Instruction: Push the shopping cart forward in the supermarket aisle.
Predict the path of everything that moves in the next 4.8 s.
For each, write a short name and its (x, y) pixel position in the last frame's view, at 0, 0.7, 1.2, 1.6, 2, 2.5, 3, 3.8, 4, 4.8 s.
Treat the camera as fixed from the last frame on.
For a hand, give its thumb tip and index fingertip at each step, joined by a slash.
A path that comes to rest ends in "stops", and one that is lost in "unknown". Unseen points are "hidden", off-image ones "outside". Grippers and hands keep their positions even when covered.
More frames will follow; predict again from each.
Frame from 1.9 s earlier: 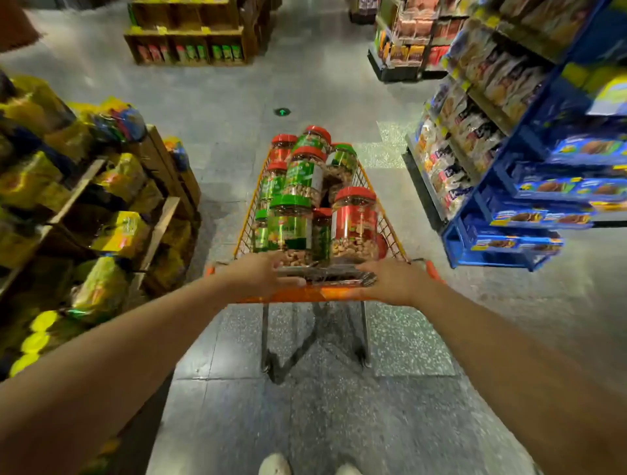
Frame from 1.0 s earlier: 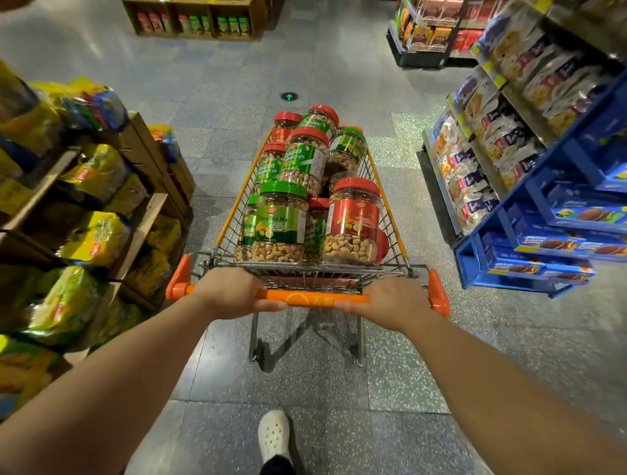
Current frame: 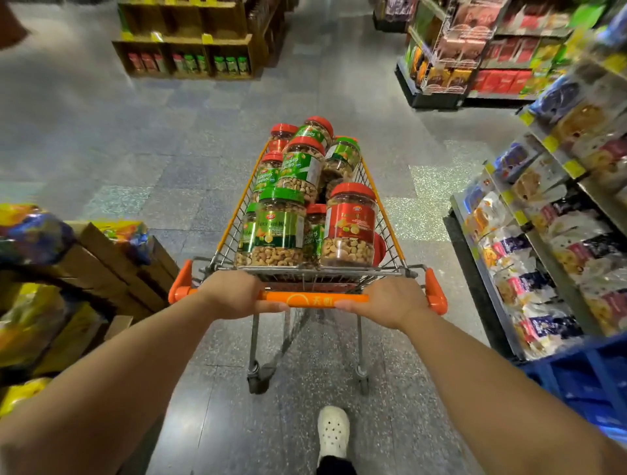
shopping cart with orange handle: (310, 237) (284, 104) (279, 56) (283, 33) (281, 13) outside outside outside stops
nut jar with red lid and red label: (350, 225) (304, 79) (291, 30) (294, 7) outside outside outside outside stops
nut mix jar with green lid and green label: (279, 227) (267, 106) (266, 61) (270, 39) (271, 20) (273, 4) outside outside stops
left hand: (287, 312)/(250, 304) (273, 138)/(251, 146) (267, 78)/(250, 84) (271, 45)/(257, 53) (271, 23)/(259, 30) (272, 1)/(262, 10) outside outside outside outside
right hand: (337, 308)/(377, 310) (302, 135)/(328, 142) (289, 70)/(309, 84) (290, 48)/(307, 53) (287, 20)/(302, 29) (286, 3)/(299, 9) outside outside stops

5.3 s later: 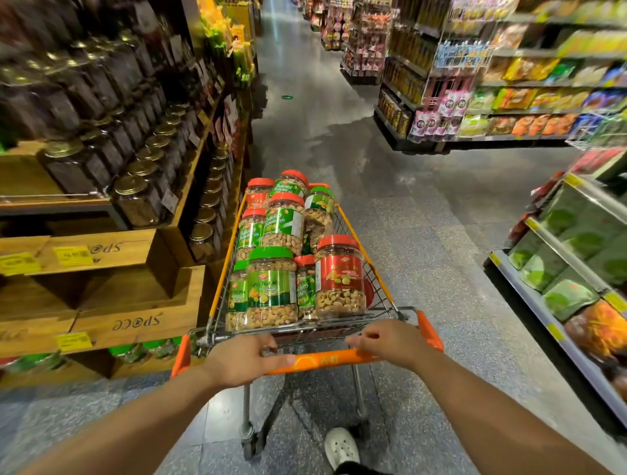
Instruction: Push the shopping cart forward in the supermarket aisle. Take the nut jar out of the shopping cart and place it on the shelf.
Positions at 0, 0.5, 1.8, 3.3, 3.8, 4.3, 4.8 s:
nut jar with red lid and red label: (340, 276) (347, 269) (348, 253) outside outside outside outside
nut mix jar with green lid and green label: (271, 287) (258, 284) (258, 284) (258, 284) hidden hidden hidden
left hand: (297, 356)/(276, 351) (349, 286)/(322, 255) (362, 250)/(317, 230) outside outside outside outside
right hand: (346, 337)/(378, 348) (367, 270)/(373, 253) (354, 243)/(355, 214) outside outside outside outside

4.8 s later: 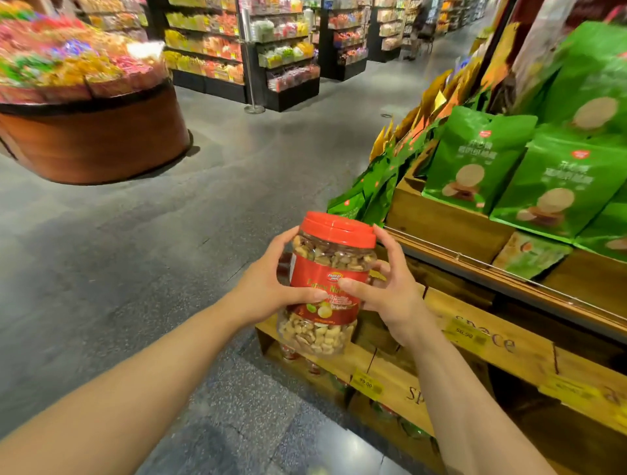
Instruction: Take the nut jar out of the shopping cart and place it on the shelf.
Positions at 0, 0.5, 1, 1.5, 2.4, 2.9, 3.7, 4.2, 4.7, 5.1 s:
nut jar with red lid and red label: (326, 282) (283, 207) (275, 210) (284, 255) (287, 294) (284, 297) (283, 299) (280, 288) stops
left hand: (324, 297)/(303, 226) (278, 214)/(274, 174) (263, 217)/(271, 189) (273, 265)/(281, 244) (274, 309)/(280, 287) (274, 304)/(279, 285) (272, 313)/(276, 288) (265, 298)/(266, 267) (279, 269)/(284, 256) (322, 280)/(336, 265)
right hand: (338, 284)/(372, 226) (285, 208)/(315, 175) (269, 214)/(308, 194) (276, 262)/(305, 255) (279, 306)/(303, 292) (278, 310)/(299, 295) (276, 312)/(300, 293) (273, 305)/(305, 291) (277, 289)/(308, 280) (312, 320)/(354, 312)

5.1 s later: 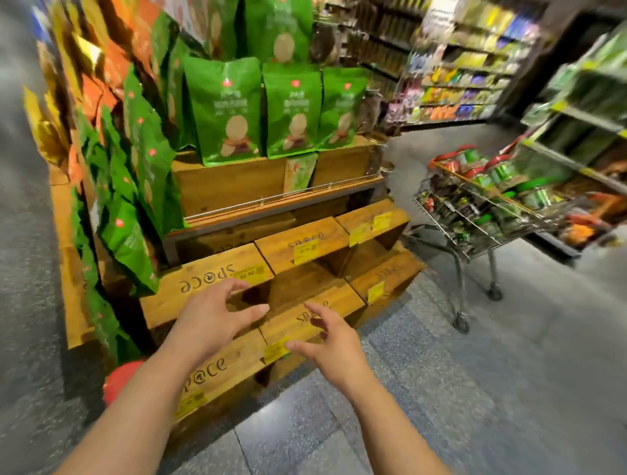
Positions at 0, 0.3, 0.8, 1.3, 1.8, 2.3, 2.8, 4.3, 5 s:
nut mix jar with green lid and green label: (539, 196) (539, 196) (539, 196) (539, 196) (539, 196) (539, 196) (541, 197) (555, 168) outside
left hand: (269, 304)/(253, 281) (451, 291)/(426, 265) (579, 245)/(560, 225) (601, 188)/(590, 175) (615, 176)/(603, 166) (592, 169)/(565, 158) (571, 178)/(536, 170) (589, 155)/(572, 145) outside
right hand: (285, 344)/(302, 301) (455, 329)/(466, 290) (577, 277)/(590, 254) (594, 207)/(608, 197) (612, 190)/(625, 178) (596, 179)/(600, 169) (575, 184)/(568, 173) (596, 162)/(585, 140) outside

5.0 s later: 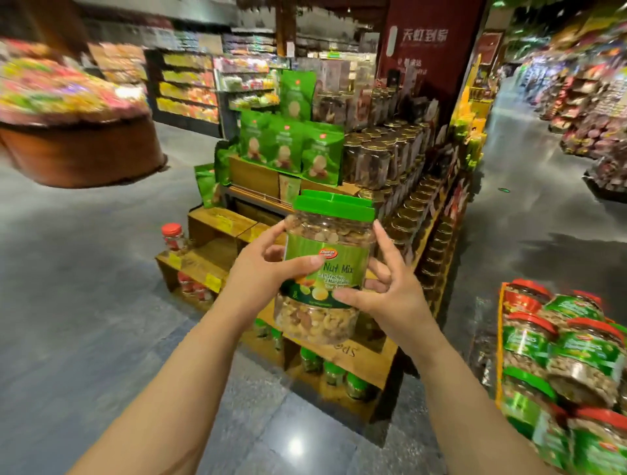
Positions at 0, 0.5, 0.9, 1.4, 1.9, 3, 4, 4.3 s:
nut mix jar with green lid and green label: (324, 266) (137, 267) (120, 215) (89, 160) (82, 144) (174, 193) (190, 233) (190, 237)
left hand: (322, 262)/(296, 220) (107, 266)/(103, 228) (102, 211)/(94, 186) (75, 154)/(65, 136) (58, 135)/(66, 119) (161, 199)/(166, 183) (179, 242)/(186, 228) (179, 246)/(188, 239)
right hand: (332, 295)/(374, 221) (117, 290)/(161, 221) (103, 224)/(138, 177) (79, 148)/(102, 126) (76, 126)/(97, 126) (165, 176)/(180, 195) (182, 223)/(196, 234) (182, 227)/(197, 239)

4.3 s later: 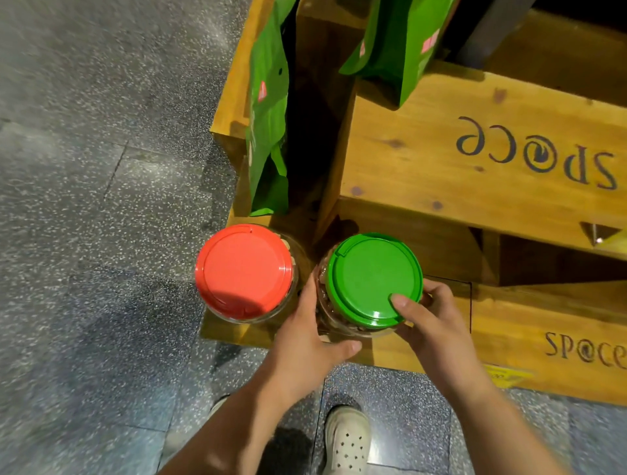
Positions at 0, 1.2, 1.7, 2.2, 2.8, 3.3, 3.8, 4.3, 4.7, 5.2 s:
nut mix jar with green lid and green label: (369, 284) (359, 291) (355, 297) (355, 297) hidden hidden hidden hidden hidden hidden
left hand: (362, 350)/(326, 268) (354, 353)/(317, 286) (421, 424)/(326, 328) unknown
right hand: (400, 311)/(400, 279) (379, 317)/(396, 278) (412, 370)/(439, 338) unknown

